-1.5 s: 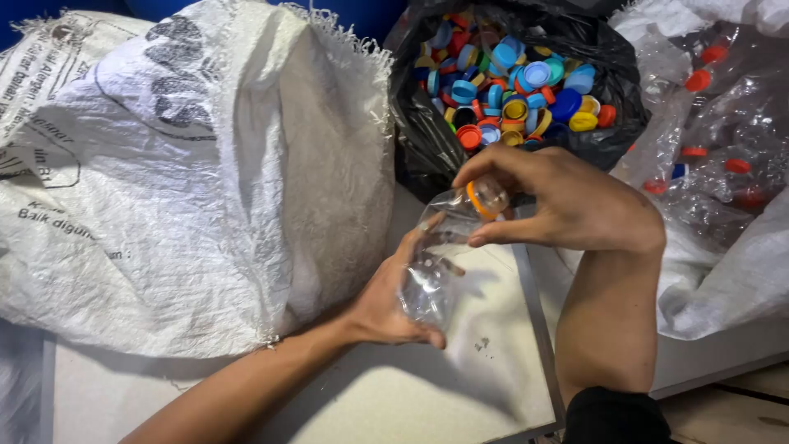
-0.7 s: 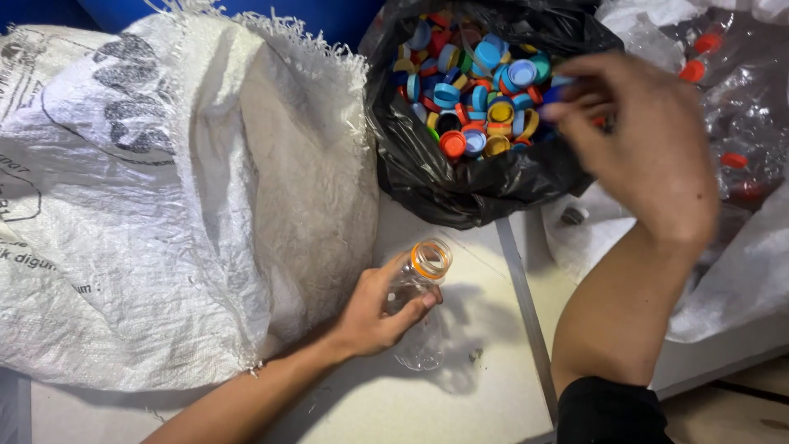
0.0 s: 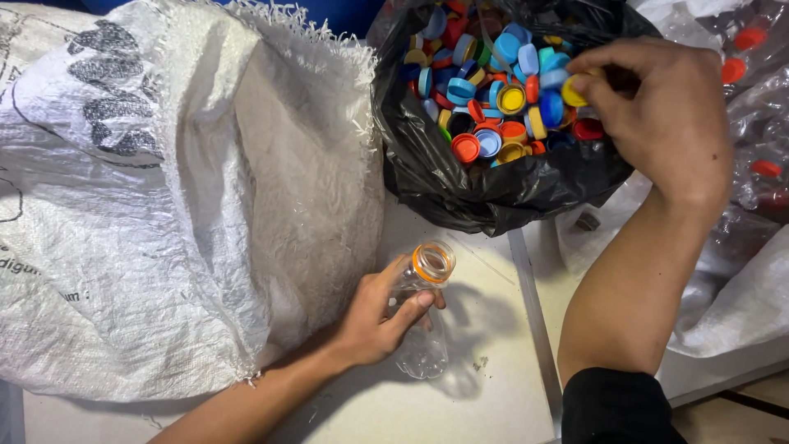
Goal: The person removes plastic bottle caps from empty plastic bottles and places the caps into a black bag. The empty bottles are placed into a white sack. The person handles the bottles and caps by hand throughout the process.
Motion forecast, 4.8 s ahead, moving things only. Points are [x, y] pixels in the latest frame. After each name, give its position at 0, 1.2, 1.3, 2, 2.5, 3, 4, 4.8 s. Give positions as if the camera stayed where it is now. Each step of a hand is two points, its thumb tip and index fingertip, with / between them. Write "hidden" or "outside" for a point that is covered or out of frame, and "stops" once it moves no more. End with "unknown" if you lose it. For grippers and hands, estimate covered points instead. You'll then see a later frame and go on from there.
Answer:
clear bottle with orange neck ring: [422, 314] [418, 328] [415, 325] [406, 333] [403, 346] [405, 341] [409, 332] [409, 323]
large dark blue cap: [551, 107] [551, 122] [567, 120] [424, 276] [419, 280] hidden hidden [408, 233]
left hand: [431, 294]/[439, 274] [417, 290]/[436, 269] [413, 290]/[432, 265] [416, 288]/[427, 261] [409, 300]/[426, 272] [401, 286]/[421, 264] [411, 278]/[417, 268] [406, 273]/[412, 262]
right hand: [583, 90]/[580, 66] [540, 142]/[554, 89] [553, 139]/[570, 92] [441, 295]/[398, 261] [418, 315]/[391, 255] [371, 271]/[367, 243] [390, 237]/[413, 222] [382, 239]/[378, 227]

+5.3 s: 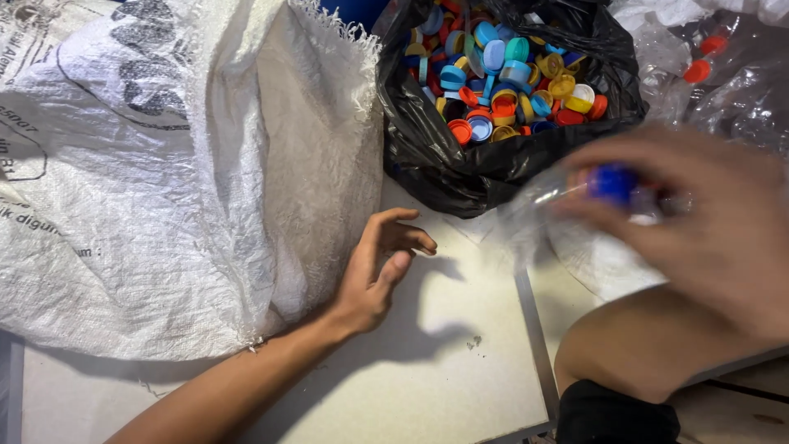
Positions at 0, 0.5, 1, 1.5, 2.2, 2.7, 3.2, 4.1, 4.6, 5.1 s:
clear bottle with orange neck ring: [549, 212] [653, 157] [624, 191] [580, 242] stops
large dark blue cap: [611, 184] [695, 121] [640, 196] [571, 289] stops
white woven sack with black print: [197, 179] [197, 179] [184, 187] [168, 195] [186, 177] stops
small clear bottle with red ring: hidden hidden hidden hidden [341, 208] [442, 200] [435, 211] [402, 173] [401, 178] [399, 186]
small clear bottle with pink ring: hidden hidden hidden hidden [337, 110] [257, 121] [388, 216] [368, 201] [367, 203] [372, 209]
red cap: hidden hidden hidden hidden hidden hidden hidden hidden [486, 82] [413, 178]
left hand: [407, 254]/[414, 214] [465, 325]/[468, 292] [186, 222]/[118, 131] [145, 232]/[103, 145] [281, 193]/[162, 116] [298, 102]/[283, 66] [436, 234]/[400, 159] [404, 195]/[387, 178] [400, 198]/[389, 177] [405, 203]/[393, 180]
right hand: [564, 215]/[577, 165] [671, 132]/[693, 102] [422, 221]/[413, 171] [295, 280]/[277, 231] [338, 166]/[319, 138] [428, 227]/[400, 155] [406, 142]/[432, 145] [464, 90]/[473, 62] [463, 95]/[482, 81] [417, 176]/[400, 165]

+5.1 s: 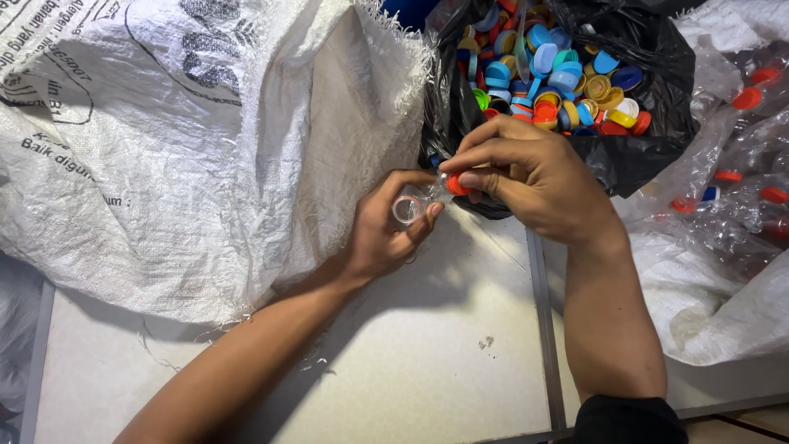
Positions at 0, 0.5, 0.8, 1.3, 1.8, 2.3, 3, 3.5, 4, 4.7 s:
small clear bottle with red ring: [438, 190] [439, 187] [438, 185] [540, 152] [696, 183] hidden hidden hidden hidden hidden
small clear bottle with pink ring: [408, 208] [405, 207] [406, 206] [396, 201] [395, 200] [394, 201] [417, 210] stops
red cap: [457, 184] [459, 176] [461, 174] [603, 137] [752, 168] hidden hidden hidden hidden hidden
red cap: [641, 122] [641, 122] [641, 122] [641, 122] [641, 122] [652, 119] [476, 192] [419, 213] [615, 66] hidden
left hand: [442, 207]/[432, 183] [438, 204]/[431, 184] [437, 201]/[427, 181] [436, 201]/[421, 170] [430, 198]/[417, 180] [429, 200]/[417, 183] [444, 214]/[431, 200] stops
right hand: [461, 182]/[447, 169] [452, 199]/[458, 162] [439, 175]/[482, 181] [585, 139]/[611, 154] [737, 176]/[772, 173] [643, 128]/[670, 119] [454, 207]/[446, 160] [422, 241]/[422, 217] [592, 114]/[617, 73] [554, 105]/[567, 92]

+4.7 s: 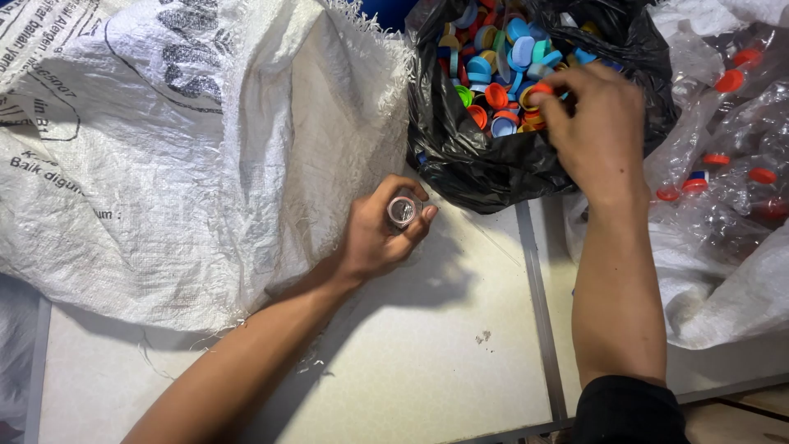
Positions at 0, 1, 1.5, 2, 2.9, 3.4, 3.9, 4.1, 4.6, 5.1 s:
clear bottle with orange neck ring: [620, 254] [620, 254] [620, 254] [620, 254] [620, 254] [620, 254] [620, 254] [620, 254] [620, 254] [671, 283]
small clear bottle with pink ring: [403, 210] [402, 216] [402, 209] [405, 210] hidden hidden [404, 217] [404, 209] [781, 129] hidden
orange-red cap: [540, 94] [403, 220] [399, 203] [404, 203] [426, 204] [428, 204] [429, 204] [429, 204] outside hidden
left hand: [435, 210]/[422, 198] [431, 220]/[427, 197] [426, 211]/[415, 193] [425, 214]/[423, 188] [418, 216]/[421, 205] [425, 218]/[412, 213] [420, 212]/[415, 198] [434, 216]/[418, 173] [445, 213]/[423, 152] [526, 311]/[525, 277]
right hand: [533, 99]/[545, 85] [395, 210]/[388, 194] [395, 224]/[402, 191] [402, 224]/[389, 194] [405, 207]/[409, 188] [402, 204]/[408, 183] [412, 181]/[414, 165] [407, 198]/[417, 172] [784, 155]/outside [598, 299]/[649, 249]

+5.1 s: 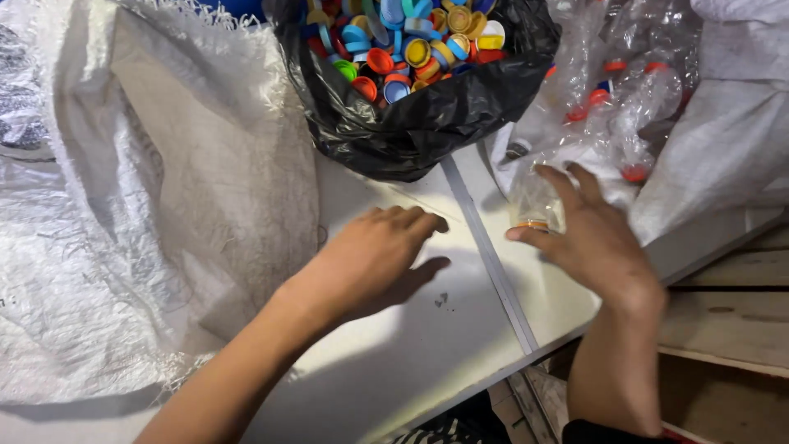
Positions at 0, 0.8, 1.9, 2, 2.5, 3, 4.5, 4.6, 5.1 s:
clear bottle with orange neck ring: [538, 197] hidden hidden hidden hidden hidden [585, 130] stops
clear ribbed bottle with white neck: [533, 120] [533, 120] [533, 120] [533, 120] [533, 120] [535, 120] [378, 192] [369, 194] [361, 216]
dirty white cap: [515, 150] [515, 150] [515, 150] [515, 150] [515, 150] [546, 163] [453, 147] [447, 153] [432, 186]
plain white woven sack: [684, 173] [723, 155] [606, 200] stops
left hand: [441, 266]/[433, 233] [519, 197]/[518, 191] [514, 216]/[522, 171] [513, 218]/[519, 166] [390, 218]/[367, 169] [341, 232]/[303, 188] [329, 285]/[258, 210] [317, 281]/[241, 211] [311, 275]/[267, 227]
right hand: [516, 229]/[549, 166] [594, 98]/[602, 77] [558, 119]/[604, 61] [555, 119]/[600, 69] [552, 117]/[583, 52] [513, 126]/[545, 96] [392, 180]/[385, 168] [399, 159]/[396, 162] [413, 173]/[397, 175]

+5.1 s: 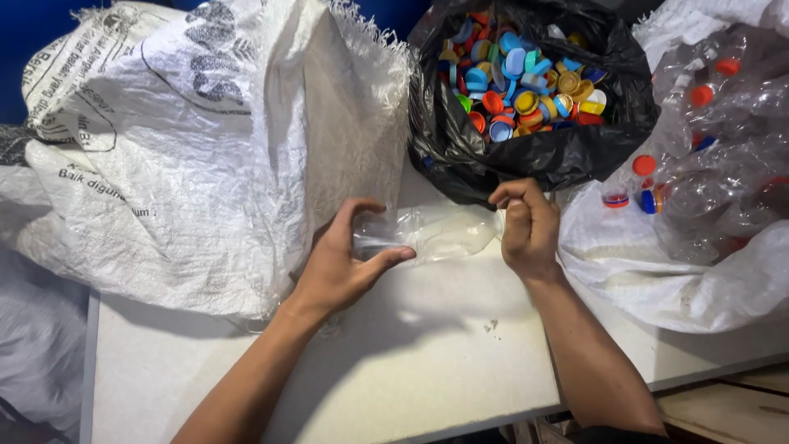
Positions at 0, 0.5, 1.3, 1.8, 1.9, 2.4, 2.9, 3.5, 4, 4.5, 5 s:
clear ribbed bottle with white neck: [428, 232] [422, 239] [413, 226] [426, 216] [417, 216] [415, 205] [415, 216] [424, 212] [418, 204] [401, 185] [413, 193]
dirty white cap: [505, 222] [503, 222] [499, 222] [508, 207] [503, 214] [506, 193] [514, 212] [521, 196] [517, 190] [556, 149] [551, 104]
left hand: [411, 255]/[380, 207] [380, 216]/[380, 226] [368, 215]/[376, 251] [386, 229]/[375, 206] [367, 216]/[374, 230] [347, 196]/[374, 231] [341, 197]/[377, 237] [351, 204]/[372, 214] [370, 215]/[368, 213] [342, 201]/[368, 228] [349, 206]/[371, 230]
right hand: [515, 196]/[498, 195] [514, 209]/[499, 207] [513, 201]/[497, 200] [519, 186]/[501, 191] [520, 193]/[503, 195] [512, 195]/[520, 180] [515, 223]/[519, 210] [526, 204]/[524, 187] [514, 180]/[519, 179] [538, 164]/[563, 157] [507, 178]/[509, 154]

